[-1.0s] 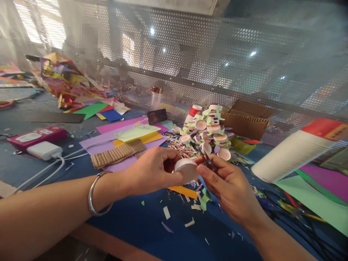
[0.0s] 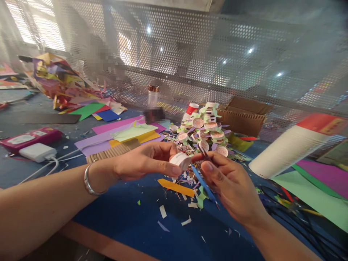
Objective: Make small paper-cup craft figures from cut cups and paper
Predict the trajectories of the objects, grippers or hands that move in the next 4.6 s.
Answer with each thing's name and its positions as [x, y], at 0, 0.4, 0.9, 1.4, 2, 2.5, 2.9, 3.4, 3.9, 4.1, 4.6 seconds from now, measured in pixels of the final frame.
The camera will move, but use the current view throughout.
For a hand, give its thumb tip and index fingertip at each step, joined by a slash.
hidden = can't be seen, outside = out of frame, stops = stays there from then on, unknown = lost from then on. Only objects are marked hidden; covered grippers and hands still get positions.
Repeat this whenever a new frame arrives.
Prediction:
white paper cup base: [180, 163] [174, 148] [178, 152] [178, 153] [176, 154] [175, 154] [177, 156] [178, 159] [175, 160] [177, 175] [176, 181]
small dark thread snips: [207, 156] [194, 164] [192, 169] [192, 169] [192, 169] [192, 169] [196, 168] [196, 168] [205, 166] [203, 173] [201, 168]
left hand: [184, 176]/[174, 168] [179, 161]/[170, 155] [180, 165]/[173, 159] [180, 167]/[174, 159] [179, 166]/[172, 162] [177, 166]/[173, 161] [179, 169]/[175, 159] [176, 169]/[176, 164] [182, 163]/[179, 161] [183, 180]/[184, 176] [189, 181]/[181, 185]
right hand: [199, 163]/[192, 162] [192, 166]/[185, 167] [183, 171]/[184, 173] [184, 171]/[183, 175] [183, 173]/[185, 179] [184, 174]/[185, 179] [187, 168]/[187, 174] [187, 169]/[187, 176] [190, 168]/[193, 166] [185, 173]/[187, 172] [184, 175]/[191, 182]

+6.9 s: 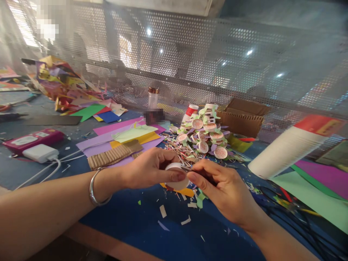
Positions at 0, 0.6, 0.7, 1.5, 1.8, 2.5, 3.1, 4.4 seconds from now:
white paper cup base: [177, 176] [175, 177] [176, 177] [174, 170] [176, 172] [174, 158] [173, 155] [177, 156]
small dark thread snips: [200, 174] [195, 172] [194, 173] [195, 167] [196, 166] [196, 164] [195, 165] [176, 206]
left hand: [188, 177]/[177, 176] [185, 179]/[177, 177] [185, 180]/[177, 177] [188, 171]/[179, 169] [186, 155]/[186, 173] [174, 139]/[181, 154] [171, 136]/[179, 155] [176, 147]/[176, 146]
right hand: [187, 175]/[190, 182] [186, 172]/[190, 184] [187, 172]/[189, 184] [186, 169]/[186, 172] [183, 171]/[187, 174] [185, 166]/[187, 169] [184, 169]/[186, 164] [171, 207]/[172, 198]

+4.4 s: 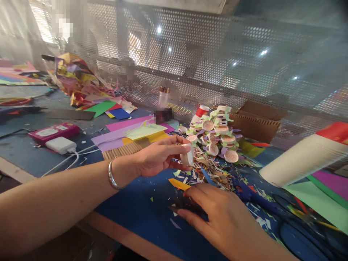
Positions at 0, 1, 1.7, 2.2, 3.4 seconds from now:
white paper cup base: [188, 156] [180, 168] stops
small dark thread snips: [188, 206] [195, 213] [195, 213] [195, 213] [191, 209]
pointed yellow paper strip: [180, 185] [180, 185] [199, 187] [192, 180] [174, 169]
left hand: [191, 148]/[191, 147] [162, 167]/[158, 161] [188, 193]/[192, 189] [184, 179]/[185, 183] [177, 163]/[176, 153]
right hand: [183, 207]/[184, 197] [198, 178]/[195, 179] [200, 191]/[201, 191] [201, 176]/[200, 185] [195, 216]/[195, 211]

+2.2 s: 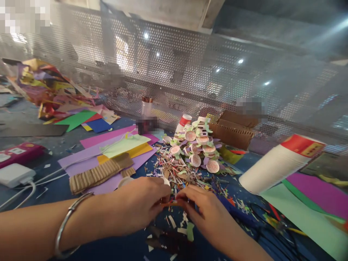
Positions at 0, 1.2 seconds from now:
pointed yellow paper strip: [171, 204] [148, 197]
left hand: [162, 203]/[163, 207] [152, 188]/[152, 176]
right hand: [181, 197]/[179, 207] [175, 245]/[173, 239]

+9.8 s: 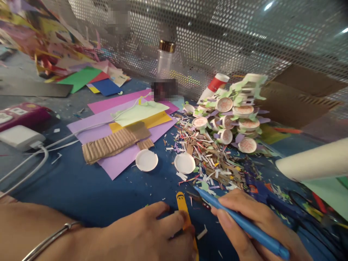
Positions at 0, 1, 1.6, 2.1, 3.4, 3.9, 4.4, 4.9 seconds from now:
small dark thread snips: [200, 200] [200, 200] [226, 204] [236, 177] [227, 163] [206, 177] [210, 171] [206, 177]
pointed yellow paper strip: [185, 217] [219, 178] [180, 160] [188, 174] [195, 157] [197, 155] [201, 157] [205, 169]
blue pen: [240, 222] [270, 242] outside stops
left hand: outside/[195, 258] [210, 179]/[233, 166] [187, 153]/[185, 130] [192, 163]/[193, 146] [200, 161]/[187, 147] [200, 162]/[184, 146] [203, 163]/[187, 145] [207, 174]/[187, 157]
right hand: [227, 214]/[220, 204] [251, 222]/[227, 201] [240, 212]/[233, 216] [244, 179]/[239, 181] [228, 174]/[213, 174] [212, 181]/[202, 181] [220, 177]/[209, 186] [217, 183]/[208, 197]

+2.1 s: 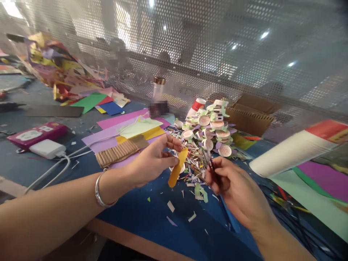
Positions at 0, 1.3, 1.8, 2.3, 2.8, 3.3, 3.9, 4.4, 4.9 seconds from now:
small dark thread snips: [213, 170] [206, 161] [193, 174] [195, 169] [192, 173] [193, 172] [195, 173] [206, 195] [201, 205]
pointed yellow paper strip: [178, 167] [182, 156] [183, 154] [186, 155] [189, 162] [187, 165] [183, 168] [176, 189] [170, 193]
left hand: [180, 159]/[180, 148] [185, 157]/[177, 150] [185, 158]/[174, 149] [186, 158]/[177, 148] [189, 165]/[176, 156] [183, 174]/[189, 163] [181, 177]/[193, 167] [162, 188]/[178, 198] [161, 178]/[173, 177]
right hand: [213, 168]/[211, 170] [203, 165]/[196, 169] [193, 170]/[189, 175] [198, 166]/[194, 178] [196, 170]/[193, 185] [192, 173]/[195, 190] [192, 175]/[195, 192] [199, 192]/[208, 199] [197, 203]/[204, 207]

